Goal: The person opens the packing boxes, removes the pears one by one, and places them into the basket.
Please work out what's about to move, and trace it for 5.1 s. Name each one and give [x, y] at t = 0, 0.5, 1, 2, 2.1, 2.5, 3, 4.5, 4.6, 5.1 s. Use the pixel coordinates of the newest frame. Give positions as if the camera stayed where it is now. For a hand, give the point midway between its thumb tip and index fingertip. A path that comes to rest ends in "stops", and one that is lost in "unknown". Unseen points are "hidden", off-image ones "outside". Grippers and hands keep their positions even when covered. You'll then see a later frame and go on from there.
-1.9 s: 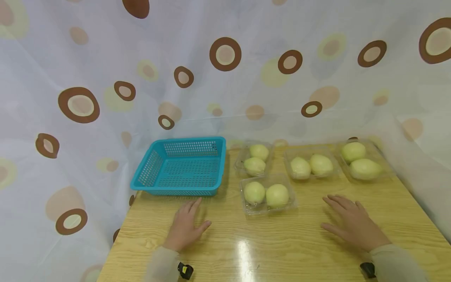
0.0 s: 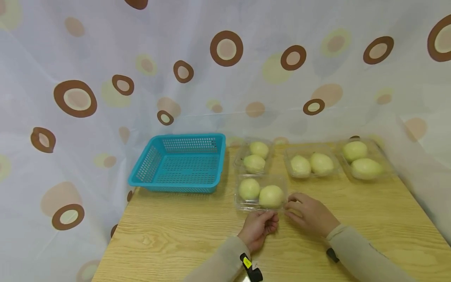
right hand: [288, 209] [287, 208] [290, 207] [289, 204] [289, 205] [286, 188] [289, 182] [288, 157] stops

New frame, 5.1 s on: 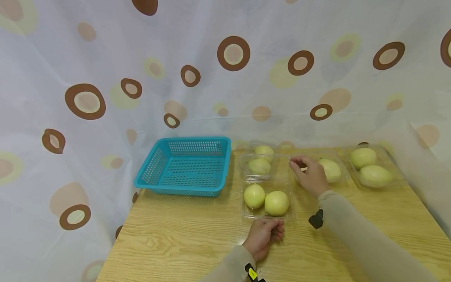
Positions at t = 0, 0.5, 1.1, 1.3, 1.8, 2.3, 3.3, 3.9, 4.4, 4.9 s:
yellow pear: [276, 203] [276, 203] [276, 203] [276, 203] [279, 202] [279, 200] [279, 195] [246, 175] [219, 163] [196, 163]
left hand: [286, 219] [284, 223] [277, 191] [279, 191] [286, 200] [286, 198] [283, 192] [253, 173] [227, 161] [205, 162]
right hand: [293, 161] [296, 164] [299, 181] [297, 186] [296, 198] [293, 201] stops

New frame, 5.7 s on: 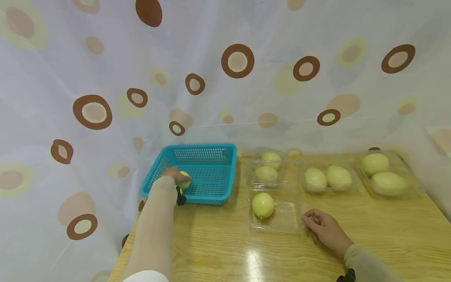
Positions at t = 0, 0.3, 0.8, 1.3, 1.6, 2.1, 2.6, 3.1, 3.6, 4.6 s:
yellow pear: [183, 179] [182, 181] [181, 183] [181, 187] stops
left hand: [191, 176] [191, 178] [190, 181] [191, 181] [191, 170] [207, 161] [233, 167] [260, 185] [273, 196] [270, 203]

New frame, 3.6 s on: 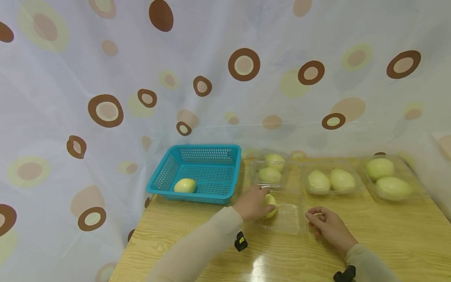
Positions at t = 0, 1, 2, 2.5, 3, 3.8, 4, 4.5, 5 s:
yellow pear: [268, 206] [268, 206] [270, 208] [274, 210] [272, 203] [225, 173] [209, 167] [184, 168] [172, 175]
left hand: [276, 197] [273, 204] [275, 205] [278, 206] [276, 200] [232, 170] [217, 165] [193, 164] [181, 170]

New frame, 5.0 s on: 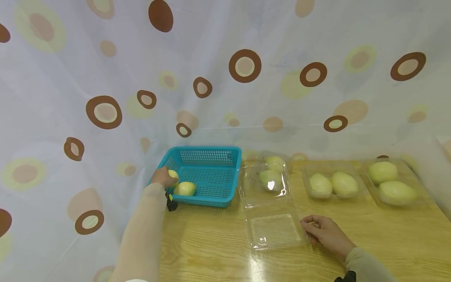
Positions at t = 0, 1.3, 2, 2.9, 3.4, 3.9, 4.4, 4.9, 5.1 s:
clear plastic clamshell box: [270, 206] [274, 210] [274, 214] [272, 224] [265, 239] [242, 244] [214, 239] [197, 240] [192, 239]
left hand: [180, 173] [219, 174] [249, 215] [244, 221] [235, 220] [215, 214] [198, 208] [173, 205] [166, 201]
right hand: [303, 220] [303, 220] [302, 226] [298, 227] [301, 219] [290, 222] [259, 238] [241, 251] [232, 253]

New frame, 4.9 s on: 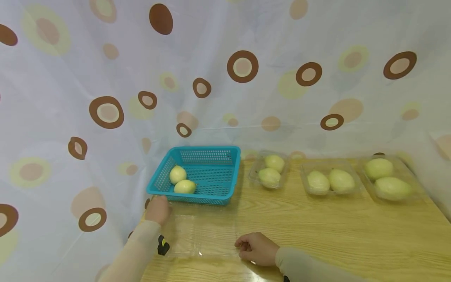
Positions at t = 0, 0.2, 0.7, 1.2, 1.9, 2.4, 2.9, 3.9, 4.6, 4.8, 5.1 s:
clear plastic clamshell box: [198, 236] [193, 235] [179, 231] [170, 228] [166, 226] stops
left hand: [174, 204] [167, 199] [156, 202] [152, 201] [155, 187] [198, 169] [244, 165] [267, 162] [266, 166] stops
right hand: [241, 247] [232, 249] [216, 256] [204, 253] [210, 246] [244, 220] [273, 186] [281, 163] stops

